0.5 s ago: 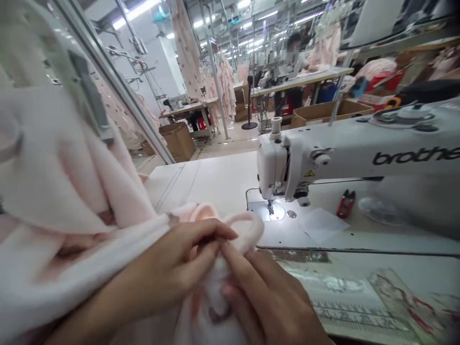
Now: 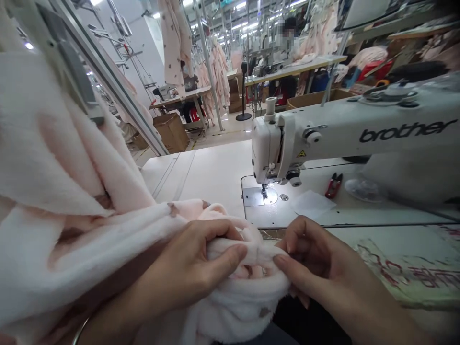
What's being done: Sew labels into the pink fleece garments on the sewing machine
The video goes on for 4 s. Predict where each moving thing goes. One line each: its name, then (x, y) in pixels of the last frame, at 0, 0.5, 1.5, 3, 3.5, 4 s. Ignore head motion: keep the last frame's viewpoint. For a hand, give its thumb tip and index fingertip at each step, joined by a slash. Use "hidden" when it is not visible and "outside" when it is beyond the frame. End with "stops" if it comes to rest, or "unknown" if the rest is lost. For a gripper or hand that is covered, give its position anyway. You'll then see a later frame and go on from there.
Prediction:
pink fleece garment with bear print: (201, 268) (223, 257) (227, 229) hidden (227, 228) (221, 231)
left hand: (242, 243)/(238, 252) (266, 233)/(264, 233) (275, 217)/(275, 213) unknown
right hand: (275, 249)/(289, 255) (302, 263)/(298, 264) (290, 221)/(279, 225) unknown

